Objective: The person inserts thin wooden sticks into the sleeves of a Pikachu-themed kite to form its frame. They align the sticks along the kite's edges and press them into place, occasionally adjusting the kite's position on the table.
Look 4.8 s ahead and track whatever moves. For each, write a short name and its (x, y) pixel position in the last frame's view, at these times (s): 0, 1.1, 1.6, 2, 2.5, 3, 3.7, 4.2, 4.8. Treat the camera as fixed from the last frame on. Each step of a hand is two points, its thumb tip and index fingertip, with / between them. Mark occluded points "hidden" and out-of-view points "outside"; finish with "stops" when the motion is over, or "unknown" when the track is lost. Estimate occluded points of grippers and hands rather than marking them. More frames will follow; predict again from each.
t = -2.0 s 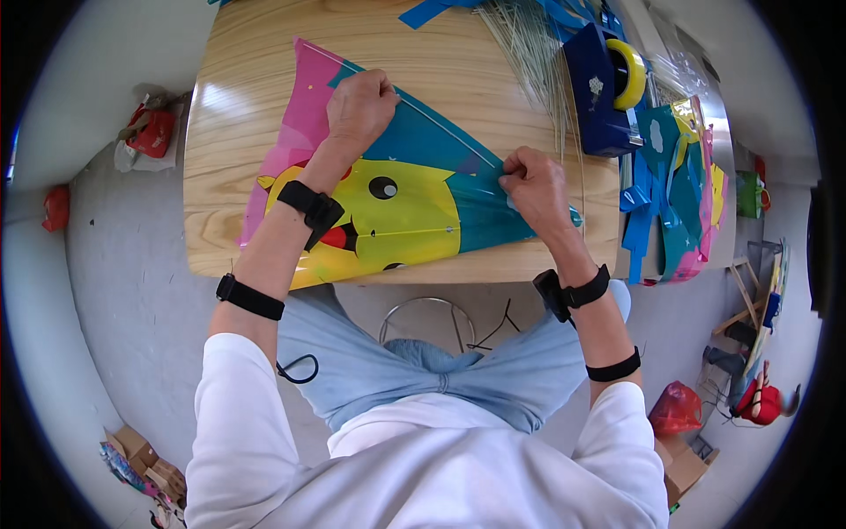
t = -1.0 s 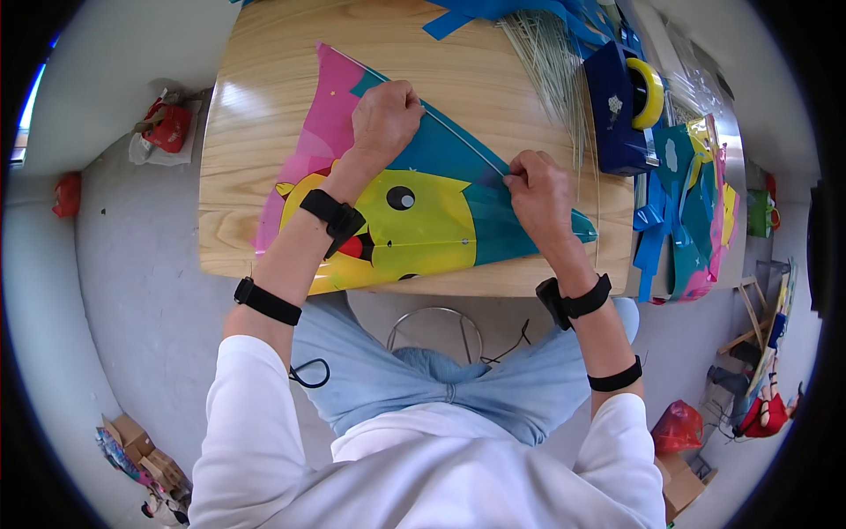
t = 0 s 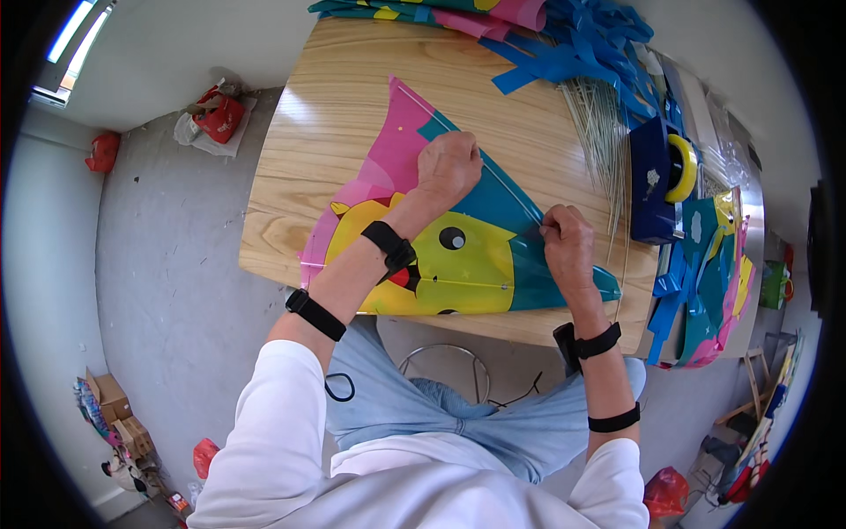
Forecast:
right hand: (549, 227)/(550, 224) (551, 227)/(549, 226) (549, 226)/(548, 226) (548, 227)/(549, 226) (551, 226)/(550, 226) (552, 226)/(549, 226) (551, 229)/(550, 226) (575, 240)/(578, 236) (558, 241)/(562, 241)

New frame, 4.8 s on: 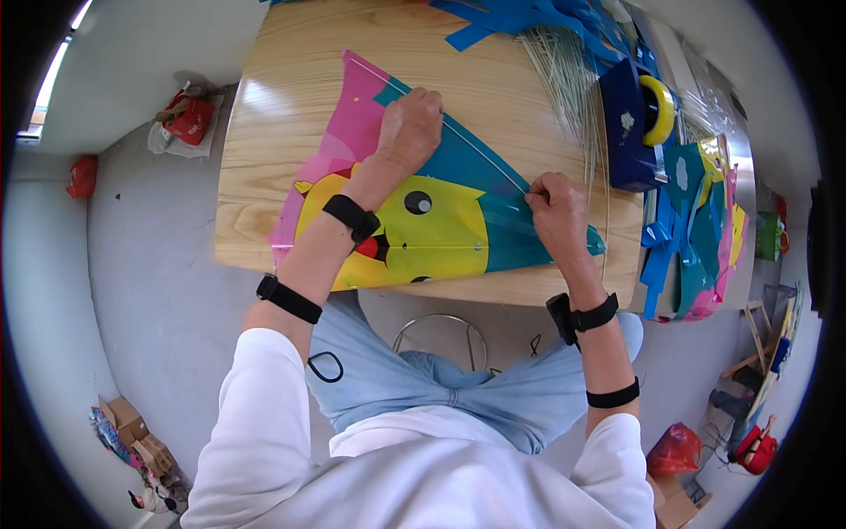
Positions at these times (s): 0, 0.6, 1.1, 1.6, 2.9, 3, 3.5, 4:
Pikachu kite sheet: (412, 196) (411, 195) (432, 189) (422, 191) (406, 190) stops
left hand: (439, 111)/(435, 111) (438, 110)/(435, 112) (436, 198)/(431, 198) (422, 262)/(416, 258) (434, 114)/(437, 113) stops
right hand: (533, 196)/(537, 195) (542, 192)/(545, 191) (596, 147)/(594, 146) (584, 137)/(585, 135) (501, 165)/(504, 162) (502, 165)/(505, 162) (507, 164)/(506, 163) (511, 165)/(510, 165)

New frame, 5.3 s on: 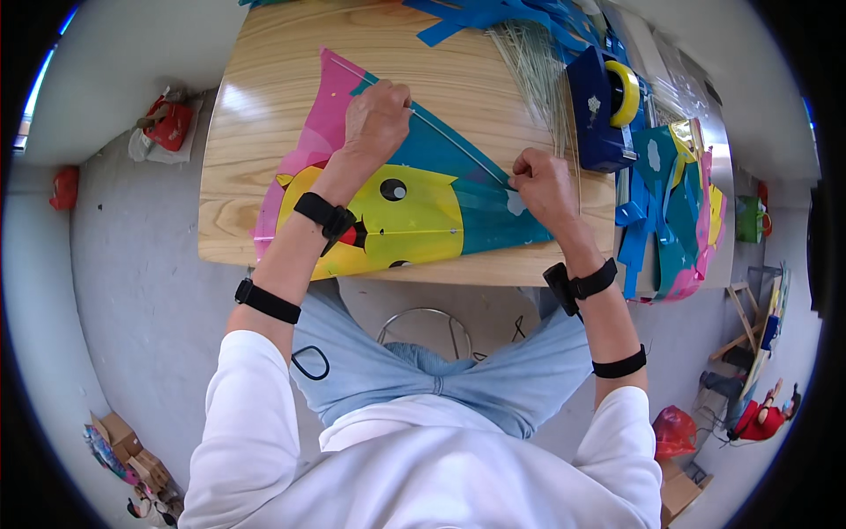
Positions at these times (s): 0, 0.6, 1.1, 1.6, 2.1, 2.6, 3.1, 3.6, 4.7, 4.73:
thin pale stick: hidden hidden hidden (569, 135) (519, 175) (481, 188) (450, 194) (421, 254) (605, 303) (606, 304)
strip of clear tape: hidden hidden hidden hidden hidden hidden hidden (618, 148) (643, 288) (642, 289)
left hand: (406, 109)/(402, 107) (401, 138)/(396, 137) (418, 220)/(413, 216) (464, 213)/(461, 208) (515, 181)/(523, 168) (471, 175)/(474, 173) (435, 181)/(434, 183) (413, 239)/(409, 240) (604, 275)/(606, 276) (605, 283)/(606, 285)
right hand: (516, 178)/(521, 173) (549, 160)/(549, 160) (507, 74)/(523, 78) (575, 215)/(575, 224) (560, 336)/(557, 342) (553, 333)/(549, 342) (543, 313)/(539, 314) (623, 123)/(626, 138) (633, 398)/(630, 400) (629, 405)/(626, 407)

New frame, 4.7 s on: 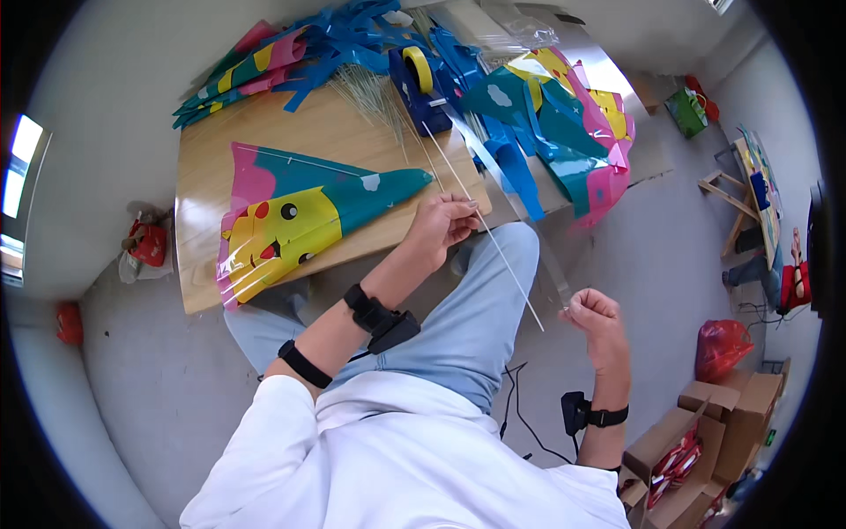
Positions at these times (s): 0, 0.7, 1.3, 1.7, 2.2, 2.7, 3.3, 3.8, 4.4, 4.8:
thin pale stick: (484, 222) (499, 224) (490, 211) (388, 144) hidden hidden hidden hidden hidden hidden
strip of clear tape: (509, 192) (509, 212) (501, 202) (492, 195) (496, 206) (496, 205) (508, 224) (328, 162) (204, 177) (183, 192)
left hand: (469, 205)/(472, 206) (485, 200)/(486, 201) (478, 193)/(478, 193) (374, 119)/(372, 119) (436, 122)/(433, 126) (442, 115)/(438, 119) (456, 132)/(452, 132) (169, 92)/(180, 87) (109, 178)/(115, 174) (94, 195)/(98, 187)
right hand: (575, 305)/(575, 309) (558, 316)/(558, 308) (559, 320)/(559, 312) (562, 321)/(562, 314) (558, 316)/(559, 315) (555, 311)/(556, 306) (566, 319)/(568, 320) (473, 230)/(473, 229) (340, 193)/(340, 192) (319, 212)/(321, 210)

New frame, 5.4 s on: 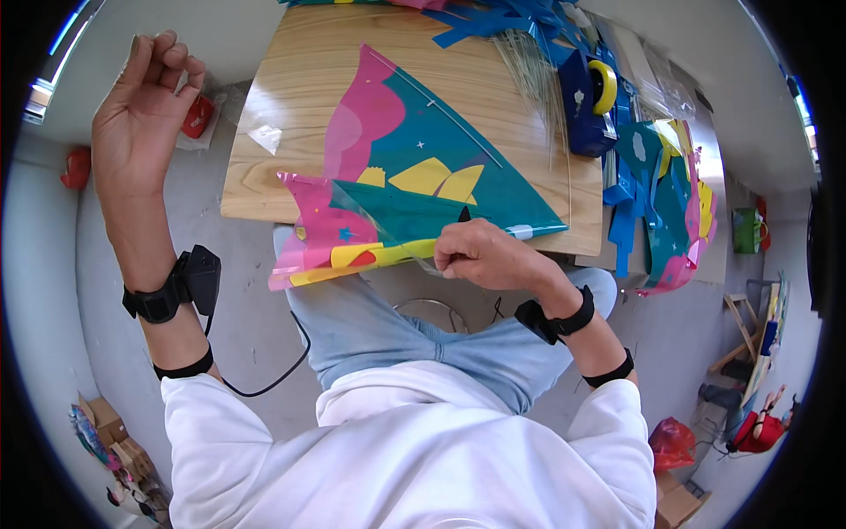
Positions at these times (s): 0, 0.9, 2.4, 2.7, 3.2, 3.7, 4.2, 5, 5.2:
strip of clear tape: (282, 149) (432, 112) (288, 52) (287, 55) (290, 56) (382, 69) (449, 112) stops
left hand: (137, 53)/(146, 49) (320, 36)/(319, 35) (164, 39)/(166, 36) (165, 45)/(168, 41) (166, 47)/(168, 43) (273, 30)/(270, 28) (373, 43)/(368, 40) (370, 56)/(365, 56) (371, 54)/(363, 57)
right hand: (452, 269)/(449, 266) (527, 211)/(528, 206) (405, 51)/(407, 50) (403, 55)/(404, 53) (402, 56)/(404, 54) (503, 127)/(504, 126) (534, 204)/(535, 198) (527, 202)/(528, 196) (527, 200)/(527, 195)

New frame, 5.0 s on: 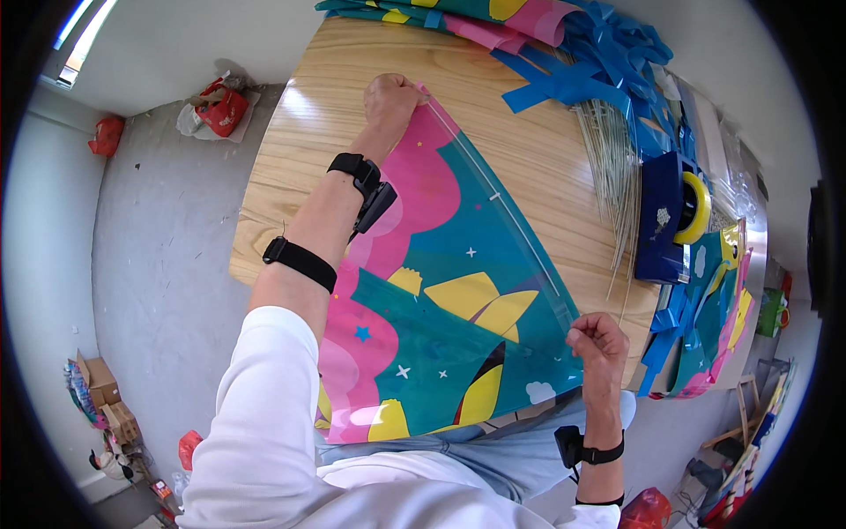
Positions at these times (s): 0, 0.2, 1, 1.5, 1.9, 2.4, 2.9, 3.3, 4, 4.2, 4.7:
blue plastic ribbon: hidden hidden hidden hidden hidden hidden (653, 358) (653, 358) (635, 352) stops
left hand: (422, 100)/(416, 99) (423, 97)/(412, 98) (418, 99)/(411, 101) (412, 92)/(405, 96) (414, 92)/(403, 96) (415, 92)/(405, 95) (421, 92)/(410, 94) (425, 96)/(413, 99) (453, 150)/(448, 117) (447, 149)/(436, 105) (444, 147)/(434, 101)
right hand: (574, 333)/(576, 329) (573, 331)/(575, 326) (570, 328)/(573, 324) (568, 319)/(577, 315) (569, 313)/(580, 311) (569, 309)/(581, 308) (585, 315)/(595, 311) (510, 208)/(512, 202) (513, 203)/(512, 201) (514, 205)/(514, 204) (553, 270)/(553, 268)

